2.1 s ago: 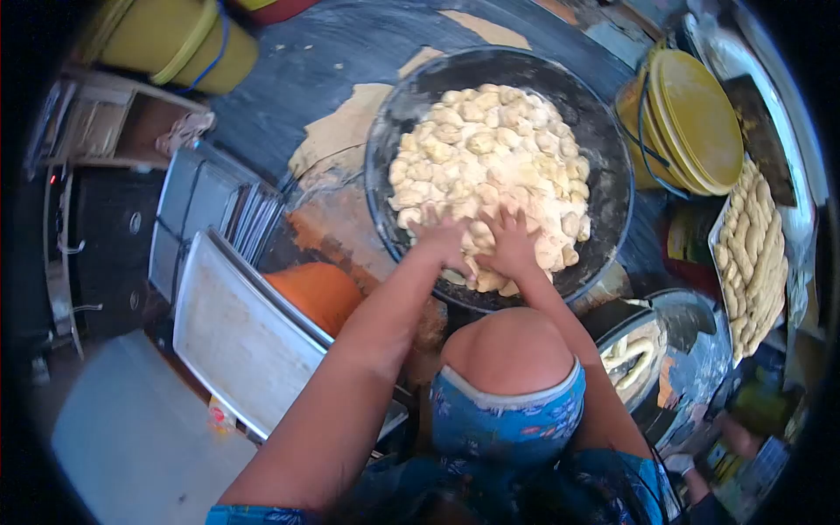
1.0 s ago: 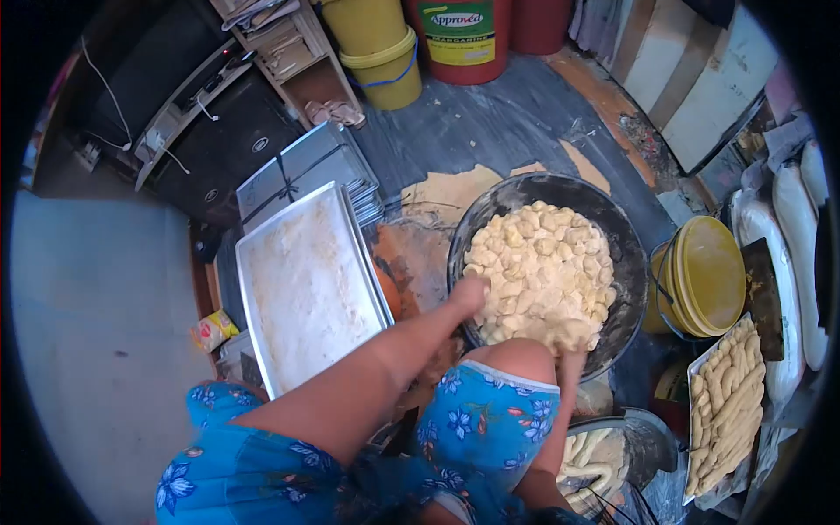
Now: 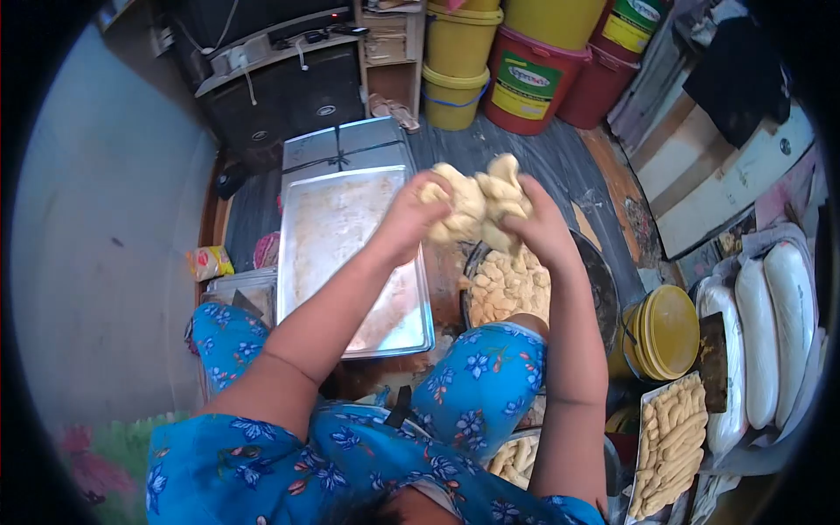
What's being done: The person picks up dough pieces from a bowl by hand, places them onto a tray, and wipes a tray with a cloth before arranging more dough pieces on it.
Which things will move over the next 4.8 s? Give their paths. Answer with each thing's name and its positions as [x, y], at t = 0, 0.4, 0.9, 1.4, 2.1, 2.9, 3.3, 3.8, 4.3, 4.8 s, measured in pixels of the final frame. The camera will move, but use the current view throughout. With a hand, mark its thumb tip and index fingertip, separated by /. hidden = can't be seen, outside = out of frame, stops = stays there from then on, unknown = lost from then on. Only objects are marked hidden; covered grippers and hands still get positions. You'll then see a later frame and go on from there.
bunch of dough pieces: [475, 203] [350, 253] [346, 266] stops
dough piece: hidden hidden hidden hidden hidden hidden [293, 205] [310, 195] stops
dough piece: hidden hidden [329, 207] [329, 207] [329, 207] [329, 207] [320, 181] [327, 194] [332, 188] [330, 187]
dough piece: hidden hidden hidden hidden hidden hidden hidden [324, 249] [346, 187] [347, 187]
left hand: [448, 212]/[451, 193] [334, 273]/[321, 245] [355, 280]/[350, 249] [350, 284]/[345, 251] [350, 278]/[347, 249] [309, 256]/[311, 235] [296, 208]/[291, 199] [314, 206]/[313, 195] [329, 198]/[327, 183] [343, 210]/[348, 194]
right hand: [502, 222]/[511, 182] [366, 265]/[366, 239] [440, 256]/[445, 250] [408, 302]/[411, 301] [435, 214]/[434, 213] [328, 216]/[329, 189] [310, 186]/[318, 171] [331, 256]/[321, 237] [342, 191]/[354, 173] [374, 181]/[377, 167]

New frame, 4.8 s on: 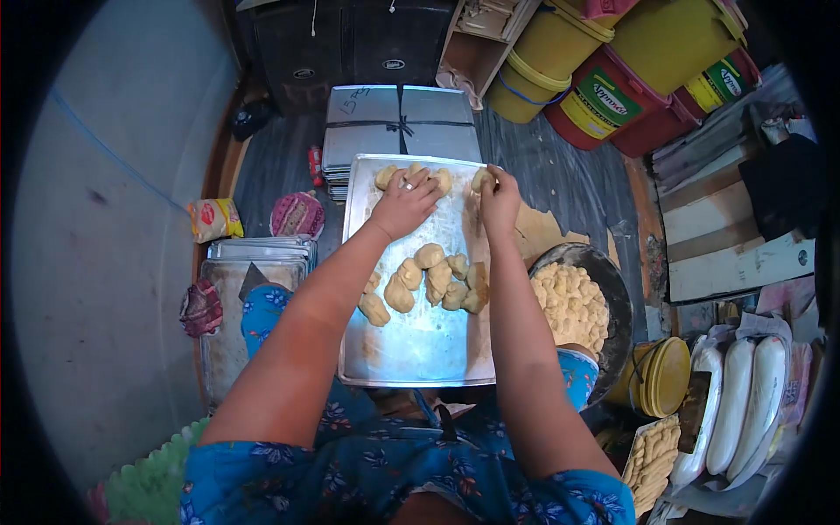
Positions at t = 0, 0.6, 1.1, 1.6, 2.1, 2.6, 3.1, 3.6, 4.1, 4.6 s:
dough piece: hidden hidden hidden hidden hidden [368, 282] [367, 239] [382, 208] stops
dough piece: [429, 256] [429, 256] [429, 256] [429, 256] [429, 256] [420, 211] stops
dough piece: hidden hidden hidden hidden hidden hidden [410, 265] [442, 229] [449, 215] [449, 215]
dough piece: hidden hidden hidden hidden hidden hidden hidden hidden [456, 262] [474, 213]
left hand: [431, 208]/[441, 190] [435, 205]/[446, 181] [440, 198]/[450, 181] [418, 186]/[413, 164] [398, 183]/[394, 161] [360, 293]/[367, 275] [366, 260]/[368, 237] [389, 225]/[393, 206] [422, 245]/[436, 220] [419, 241]/[428, 222]
right hand: [480, 186]/[485, 170] [469, 203]/[471, 176] [468, 202]/[468, 178] [470, 203]/[470, 178] [465, 220]/[475, 194] [427, 226]/[423, 214] [404, 268]/[409, 257] [442, 237]/[447, 219] [456, 275]/[454, 253] [473, 221]/[477, 208]

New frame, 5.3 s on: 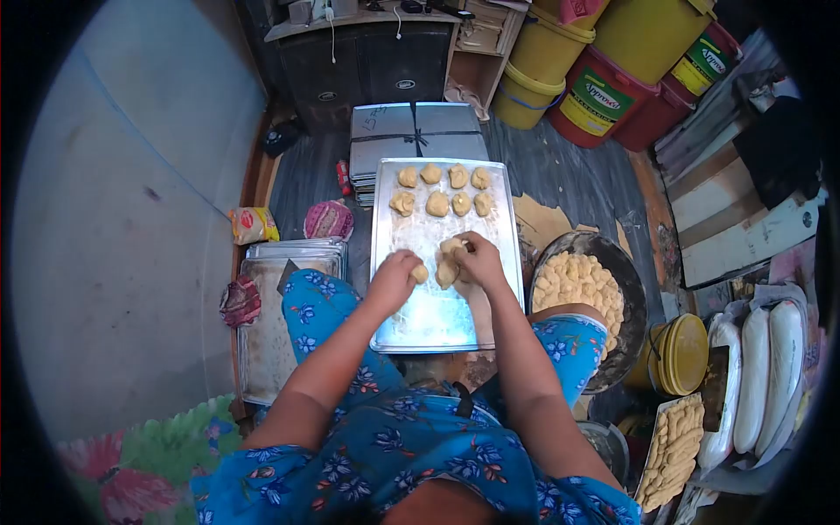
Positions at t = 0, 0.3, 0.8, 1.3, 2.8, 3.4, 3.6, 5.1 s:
dough piece: [419, 273] [405, 232] stops
dough piece: [451, 247] [440, 230] [440, 226] [438, 230] stops
left hand: [412, 278]/[419, 262] [412, 253]/[417, 232] [440, 250]/[445, 233] [443, 250]/[445, 235] [397, 291]/[397, 268] [423, 294]/[426, 269] [434, 293]/[441, 269] [614, 332]/[616, 329]
right hand: [452, 252]/[456, 238] [434, 261]/[445, 237] [476, 239]/[474, 234] [460, 259]/[460, 242] [457, 289]/[459, 273] [470, 293]/[476, 272] [462, 284]/[470, 267] [569, 367]/[573, 359]

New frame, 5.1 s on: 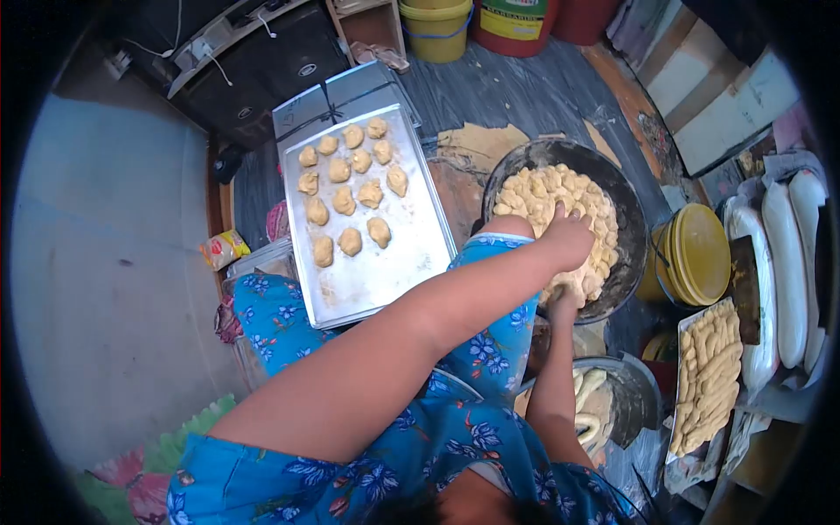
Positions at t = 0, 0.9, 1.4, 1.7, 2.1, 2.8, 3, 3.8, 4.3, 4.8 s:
clump of dough pieces: hidden hidden hidden hidden hidden hidden hidden [567, 267] [459, 241] [370, 273]
left hand: [576, 247]/[581, 242] [376, 243]/[370, 228] [408, 235]/[399, 225] [428, 217]/[414, 209] [591, 253]/[585, 236] [593, 223]/[580, 218] [591, 226]/[578, 219] [587, 224]/[580, 220] [430, 243]/[446, 218] [327, 283]/[322, 272]
right hand: [553, 297]/[556, 287] [397, 218]/[397, 205] [408, 211]/[406, 201] [453, 157]/[459, 132] [536, 252]/[553, 247] [530, 275]/[542, 259] [546, 278]/[557, 266] [556, 295]/[560, 284] [472, 264]/[478, 205] [372, 276]/[374, 255]

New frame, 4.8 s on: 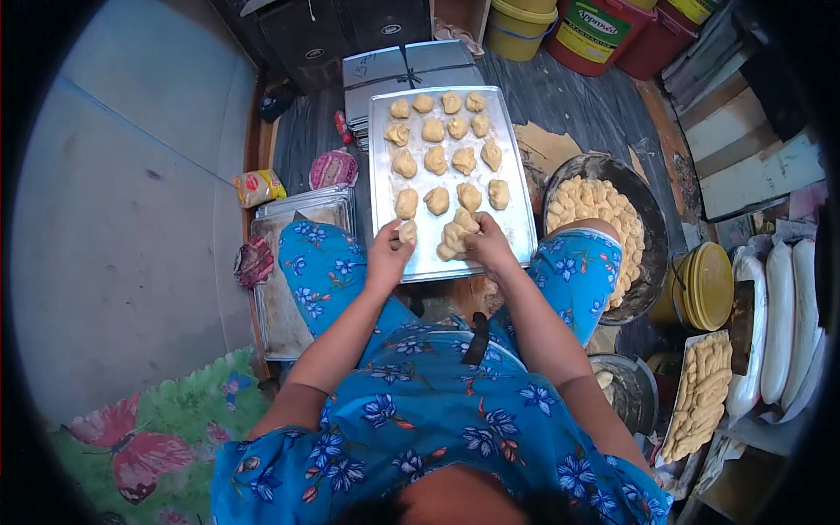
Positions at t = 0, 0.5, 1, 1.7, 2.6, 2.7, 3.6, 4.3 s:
clump of dough pieces: [458, 235] [478, 229] [473, 236] [479, 232] hidden hidden hidden hidden
left hand: [412, 236]/[404, 225] [431, 247]/[423, 225] [418, 251]/[412, 235] [423, 264]/[424, 247] [473, 256]/[479, 241] [477, 257]/[483, 240] [477, 259]/[481, 233] [480, 274]/[486, 244]
right hand: [462, 238]/[464, 219] [484, 233]/[484, 215] [477, 248]/[482, 228] [481, 241]/[487, 225] [501, 234]/[502, 217] [508, 226]/[511, 214] [498, 232]/[506, 220] [517, 223]/[516, 214]

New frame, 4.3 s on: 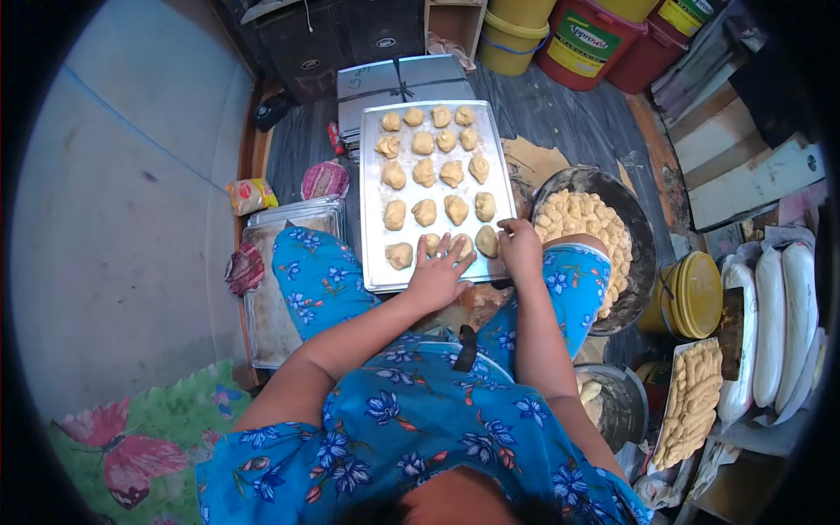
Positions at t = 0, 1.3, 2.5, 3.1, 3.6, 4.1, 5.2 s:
left hand: [466, 284]/[473, 255] [427, 252]/[431, 233] [404, 228]/[395, 204] [423, 227]/[422, 207] [410, 222]/[407, 196] [260, 331]/[247, 334] [279, 288]/[265, 281]
right hand: [504, 235]/[502, 225] [477, 229]/[484, 209] [486, 211]/[486, 190] [486, 205]/[487, 188] [467, 211]/[464, 192] [340, 245]/[324, 223] [288, 332]/[272, 322]

